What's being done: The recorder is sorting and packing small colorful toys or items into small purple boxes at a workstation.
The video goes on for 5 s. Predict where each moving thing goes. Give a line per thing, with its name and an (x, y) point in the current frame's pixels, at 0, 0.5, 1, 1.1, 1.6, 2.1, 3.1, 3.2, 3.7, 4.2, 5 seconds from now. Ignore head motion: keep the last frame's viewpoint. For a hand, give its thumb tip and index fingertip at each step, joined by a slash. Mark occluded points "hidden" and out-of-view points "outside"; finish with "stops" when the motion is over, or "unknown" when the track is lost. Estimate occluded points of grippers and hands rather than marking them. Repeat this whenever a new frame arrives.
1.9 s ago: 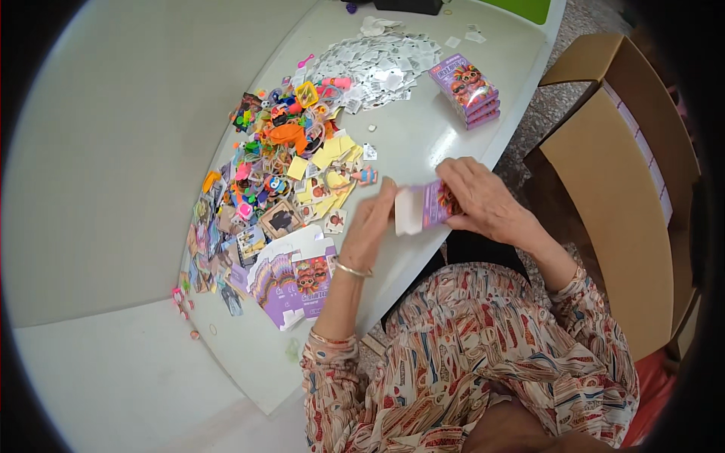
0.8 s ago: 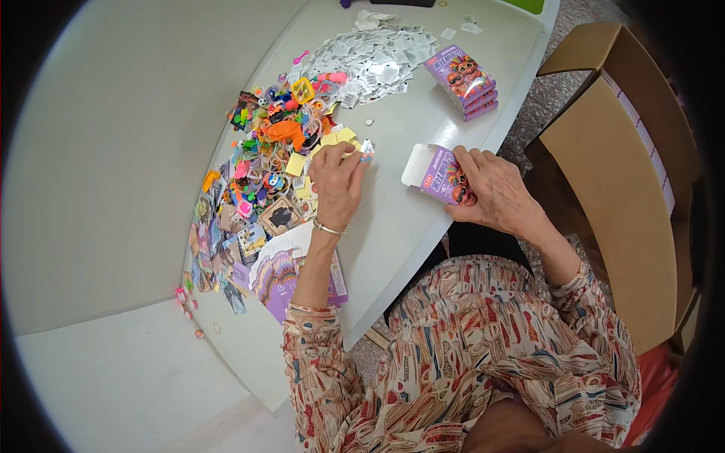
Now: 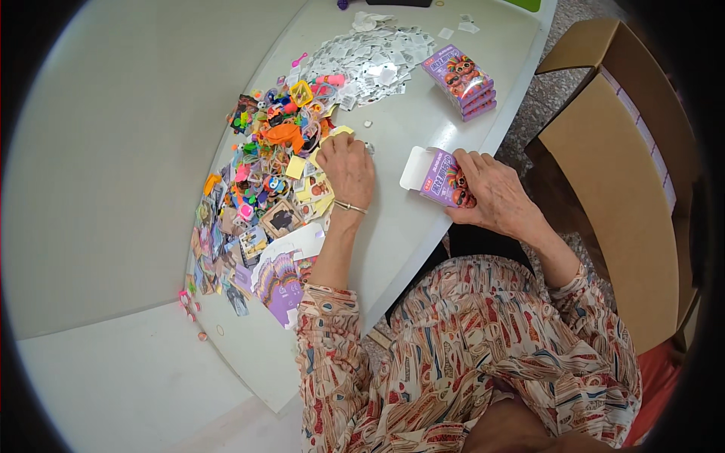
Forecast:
purple toy box: (446, 180) (441, 177) (443, 178) (439, 176) (436, 174) (420, 180) (407, 190) (409, 186) (416, 183) (415, 184) (409, 202)
orange balloon: (284, 135) (284, 135) (284, 135) (284, 135) (284, 135) (284, 135) (276, 133) (285, 134) (326, 177) (328, 183) (328, 183)
photo card: (253, 242) (253, 242) (253, 242) (253, 242) (253, 242) (253, 242) (253, 242) (253, 242) (253, 242) (258, 233) (370, 198)
left hand: (369, 152)/(363, 146) (368, 152)/(363, 148) (396, 163)/(397, 152) (353, 135)/(343, 124) (322, 133)/(317, 130) (325, 156)/(329, 149) (280, 137)/(274, 136) (265, 141)/(268, 141) (300, 190)/(295, 186) (267, 234)/(243, 235) (348, 184)/(344, 178)
right hand: (455, 210)/(461, 156) (452, 206)/(456, 152) (454, 208)/(457, 155) (451, 206)/(455, 153) (446, 205)/(451, 151) (431, 210)/(436, 153) (415, 220)/(419, 166) (416, 217)/(420, 162) (426, 211)/(428, 154) (426, 212)/(425, 156) (423, 231)/(420, 175)

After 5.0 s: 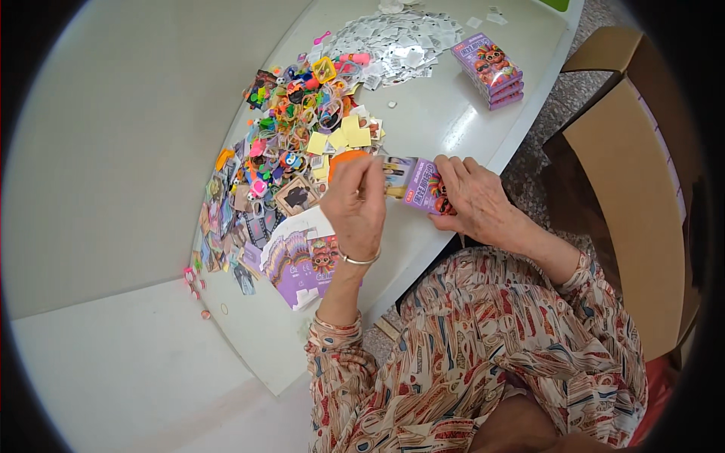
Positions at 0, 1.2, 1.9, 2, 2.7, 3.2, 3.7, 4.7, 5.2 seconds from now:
purple toy box: (429, 187) (434, 186) (433, 180) (434, 180) (430, 177) (429, 185) (441, 181) (443, 164) (443, 168)
orange balloon: (346, 160) (346, 160) (357, 160) (350, 156) (380, 151) (409, 157) (423, 163) (428, 157) (430, 149)
photo card: (395, 178) (415, 173) (414, 170) (414, 173) (411, 169) hidden hidden hidden hidden
gray ring with small charm: (377, 159) (377, 159) (377, 159) (377, 159) hidden hidden hidden (398, 151) (440, 171)
left hand: (370, 163)/(366, 158) (399, 183)/(395, 175) (349, 168)/(343, 155) (340, 166)/(337, 156) (363, 158)/(355, 146) (403, 186)/(400, 170) (420, 194)/(413, 176) (377, 145)/(380, 144) (420, 162)/(418, 146)
right hand: (441, 217)/(442, 161) (447, 214)/(451, 163) (445, 211)/(446, 151) (442, 211)/(444, 151) (436, 207)/(441, 150) (439, 213)/(438, 157) (444, 208)/(450, 149) (437, 192)/(453, 137) (437, 194)/(453, 139)

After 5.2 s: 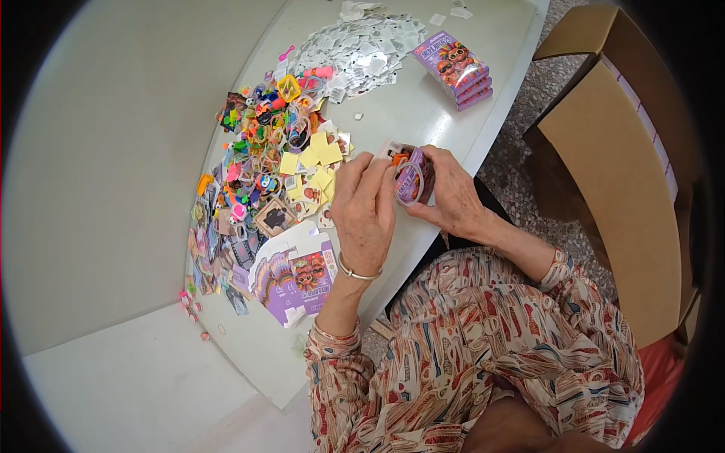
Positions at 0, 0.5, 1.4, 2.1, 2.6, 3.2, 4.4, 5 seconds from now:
purple toy box: (415, 177) (413, 171) (408, 174) (412, 179) (415, 181) (413, 183) (414, 185) (415, 147)
orange balloon: (399, 160) (396, 158) (392, 159) (403, 172) (406, 178) (405, 178) hidden hidden
left hand: (388, 176)/(384, 160) (392, 185)/(382, 163) (378, 169)/(374, 160) (398, 181)/(393, 174) (402, 184)/(397, 180) (404, 190)/(397, 186) (401, 178)/(394, 175) (438, 225)/(438, 204)
right hand: (412, 203)/(422, 146) (411, 201)/(424, 144) (405, 199)/(419, 145) (406, 204)/(423, 151) (408, 206)/(430, 152) (407, 208)/(429, 158) (405, 210)/(427, 157) (400, 184)/(428, 135)

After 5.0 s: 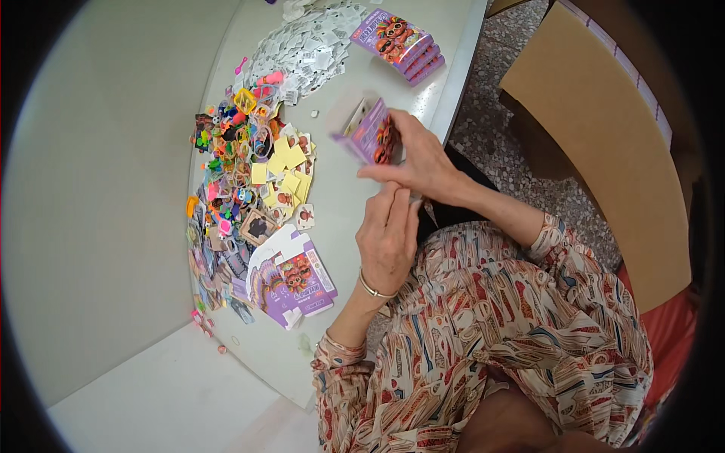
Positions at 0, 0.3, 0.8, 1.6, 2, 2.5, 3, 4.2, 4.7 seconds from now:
purple toy box: (374, 134) (377, 108) (382, 134) (381, 153) (384, 155) (381, 163) (381, 166) (389, 162) (388, 164)
gray ring with small charm: hidden hidden (348, 180) (361, 129) (363, 133) hidden hidden hidden hidden
left hand: (412, 209)/(406, 188) (414, 184)/(406, 162) (340, 179)/(340, 166) (350, 149)/(345, 129) (354, 147)/(353, 126) (342, 159)/(339, 141) (359, 165)/(362, 146) (364, 164)/(360, 144) (371, 182)/(361, 152)
right hand: (364, 175)/(387, 118) (375, 147)/(388, 97) (385, 166)/(389, 102) (383, 180)/(379, 115) (385, 183)/(386, 113) (387, 185)/(370, 131) (388, 186)/(369, 133) (392, 186)/(380, 124) (386, 190)/(378, 128)

